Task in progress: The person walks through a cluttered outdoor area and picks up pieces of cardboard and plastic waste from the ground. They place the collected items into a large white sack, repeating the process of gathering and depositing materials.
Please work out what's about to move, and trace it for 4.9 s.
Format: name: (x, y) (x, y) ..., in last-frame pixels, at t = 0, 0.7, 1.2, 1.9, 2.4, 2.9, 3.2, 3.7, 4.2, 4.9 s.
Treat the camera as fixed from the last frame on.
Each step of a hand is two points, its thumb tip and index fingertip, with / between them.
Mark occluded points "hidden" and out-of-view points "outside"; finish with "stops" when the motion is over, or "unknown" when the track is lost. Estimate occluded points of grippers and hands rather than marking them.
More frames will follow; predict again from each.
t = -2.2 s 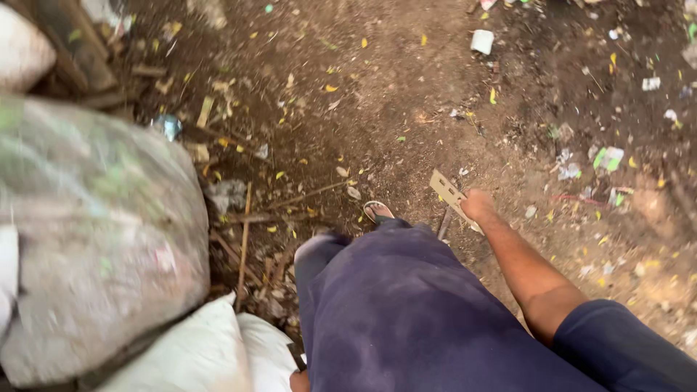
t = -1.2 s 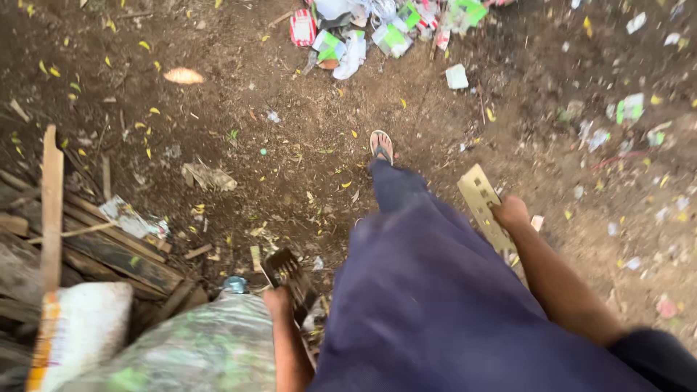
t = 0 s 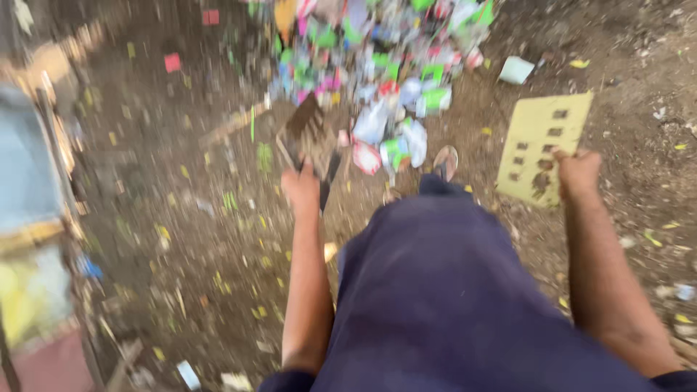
beige switch plate with small holes: (542, 147) (461, 125) (433, 46) (437, 53) (427, 79) (420, 67) (418, 53) (419, 48) (419, 44) (462, 86)
beige switch plate with long slots: (308, 136) outside outside outside (363, 5) outside outside outside outside (394, 38)
bunch of mixed plastic and paper waste: (376, 33) (376, 33) (376, 33) (383, 73) (392, 83) (356, 60) (348, 52) (367, 65) (376, 77) (413, 113)
left hand: (309, 159)/(305, 161) (225, 8)/(220, 15) outside (331, 10)/outside (352, 24)/(353, 3) outside outside (332, 16)/outside (353, 25)/outside (385, 78)/(385, 42)
right hand: (556, 153)/(553, 152) (467, 126)/(471, 121) (433, 43)/(434, 43) (419, 64)/(424, 60) (408, 88)/(407, 88) (398, 82)/(404, 76) (400, 59)/(403, 55) (396, 59)/(400, 50) (393, 54)/(400, 45) (427, 102)/(426, 94)

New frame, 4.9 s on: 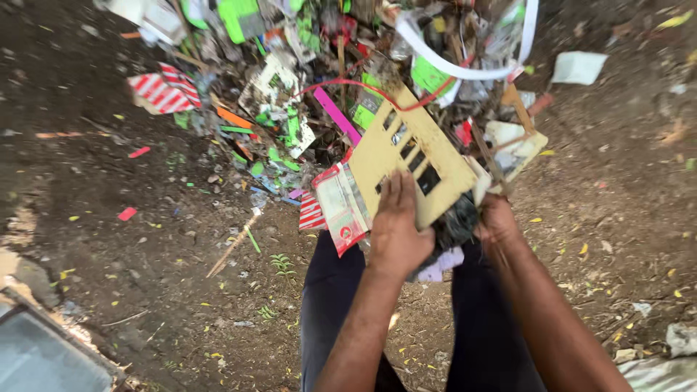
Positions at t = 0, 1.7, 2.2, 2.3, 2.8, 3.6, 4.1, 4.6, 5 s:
beige switch plate with small holes: (517, 152) hidden hidden hidden hidden outside outside hidden outside
beige switch plate with long slots: (412, 158) hidden hidden hidden hidden hidden hidden hidden outside
bunch of mixed plastic and paper waste: (441, 174) outside hidden hidden outside outside hidden outside outside

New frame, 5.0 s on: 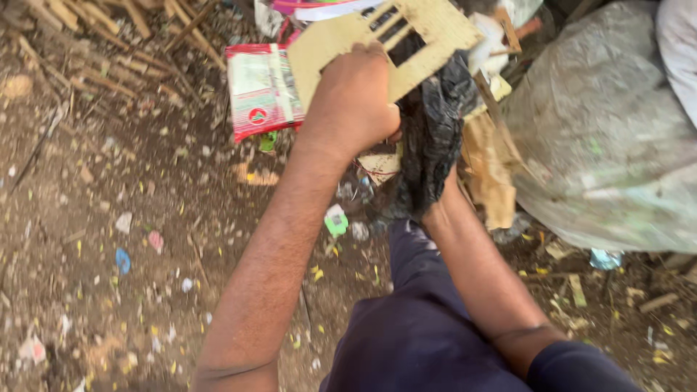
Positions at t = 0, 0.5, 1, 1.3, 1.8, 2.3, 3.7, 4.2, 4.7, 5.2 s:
beige switch plate with small holes: (492, 93) outside (444, 21) (415, 7) (487, 157) (476, 140) outside (455, 1) outside (391, 6)
beige switch plate with long slots: (381, 49) outside (236, 101) (294, 110) (335, 127) (336, 134) (288, 37) (311, 47) (306, 58) (301, 71)
bunch of mixed plastic and paper waste: (436, 103) outside outside outside outside outside hidden hidden hidden hidden
large white woven sack: (506, 22) (506, 22) (506, 22) (506, 22) (506, 22) (506, 22) outside (336, 2) (334, 9) (335, 12)
crumpled brown paper: (488, 169) (467, 27) (467, 27) (467, 27) (467, 27) (484, 68) outside outside stops
left hand: (381, 110)/(374, 63) outside (227, 123)/(225, 109) (292, 109)/(301, 114) (343, 117)/(348, 121) (340, 92)/(342, 124) (269, 13)/(271, 26) (295, 24)/(285, 43) (290, 39)/(272, 50) (283, 53)/(269, 67)
right hand: (424, 86)/(417, 69) outside (434, 35)/(438, 30) (422, 35)/(427, 31) (489, 181)/(493, 176) (472, 164)/(475, 162) (395, 25)/outside (487, 37)/(477, 20) (387, 63)/(383, 34) outside

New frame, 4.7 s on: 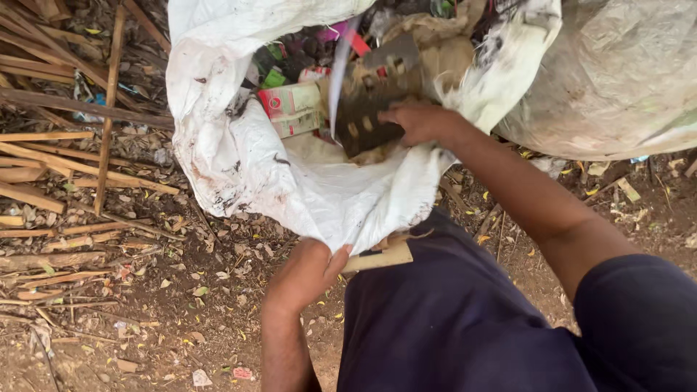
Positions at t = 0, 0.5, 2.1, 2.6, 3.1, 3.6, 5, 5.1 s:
beige switch plate with small holes: (376, 93) (383, 97) (383, 97) (372, 103) (447, 45) hidden hidden (462, 12)
beige switch plate with long slots: (379, 256) (376, 265) (378, 250) (382, 270) (377, 263) (374, 287) (380, 258) (384, 259)
large white woven sack: (343, 158) (340, 152) (328, 159) (334, 171) (336, 165) (310, 164) (329, 160) (330, 155)
left hand: (350, 250)/(330, 264) (347, 262)/(336, 279) (353, 244)/(339, 254) (353, 264)/(345, 261) (348, 256)/(333, 261) (322, 267)/(331, 243) (348, 252)/(335, 269) (350, 255)/(336, 273)
right hand: (401, 145)/(375, 115) outside (522, 23)/outside (396, 90)/(413, 78) (468, 23)/(475, 13) (500, 39)/(508, 37) unknown

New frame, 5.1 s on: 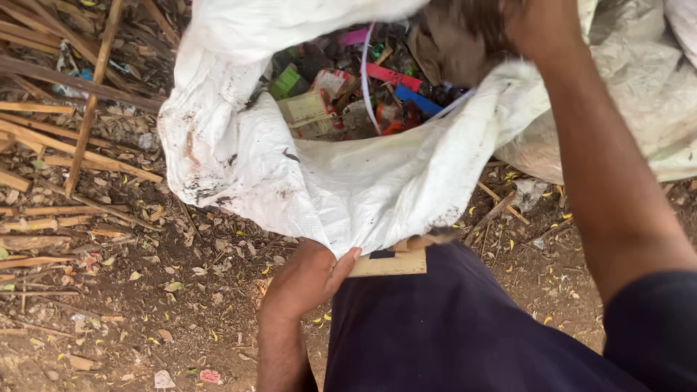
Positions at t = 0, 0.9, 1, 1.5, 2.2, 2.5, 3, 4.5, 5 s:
beige switch plate with small holes: (485, 27) (453, 28) (432, 63) (416, 85) (384, 50) (364, 37) hidden (420, 61) (450, 18)
beige switch plate with long slots: (389, 261) (391, 276) (394, 279) (410, 285) (401, 272) (392, 262) (402, 240) (407, 271) (407, 256)
large white woven sack: (343, 152) (351, 161) (343, 168) (349, 156) (341, 177) (341, 152) (343, 132) (364, 155) (373, 150)
left hand: (356, 255)/(338, 272) (361, 270)/(347, 286) (362, 269)/(351, 273) (373, 274)/(365, 264) (368, 264)/(347, 282) (361, 257)/(349, 273) (363, 240)/(357, 246) (371, 267)/(352, 292) (378, 253)/(353, 273)
right hand: (507, 13)/(511, 2) (469, 38)/(477, 23) (463, 80)/(468, 66) (410, 135)/(412, 133) (416, 63)/(427, 62) (387, 53)/(393, 48) unknown

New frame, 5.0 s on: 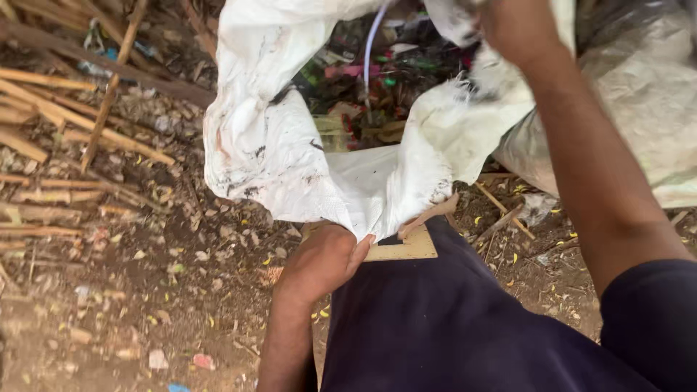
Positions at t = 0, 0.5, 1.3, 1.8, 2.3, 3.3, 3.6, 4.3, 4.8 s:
beige switch plate with small holes: (466, 13) (444, 43) (409, 89) (409, 89) (409, 89) (409, 89) (409, 89) (408, 89) (470, 65)
beige switch plate with long slots: (401, 246) (392, 248) (379, 245) (375, 237) (377, 237) (376, 238) (378, 240) (387, 252) (380, 247)
large white woven sack: (376, 136) (375, 136) (392, 93) (393, 90) (405, 107) (395, 117) (392, 123) (392, 134) (390, 135)
left hand: (371, 241)/(345, 259) (366, 243)/(346, 252) (356, 240)/(345, 247) (350, 235)/(339, 256) (353, 232)/(339, 252) (352, 232)/(340, 248) (355, 235)/(341, 255) (368, 247)/(353, 265) (362, 238)/(343, 248)

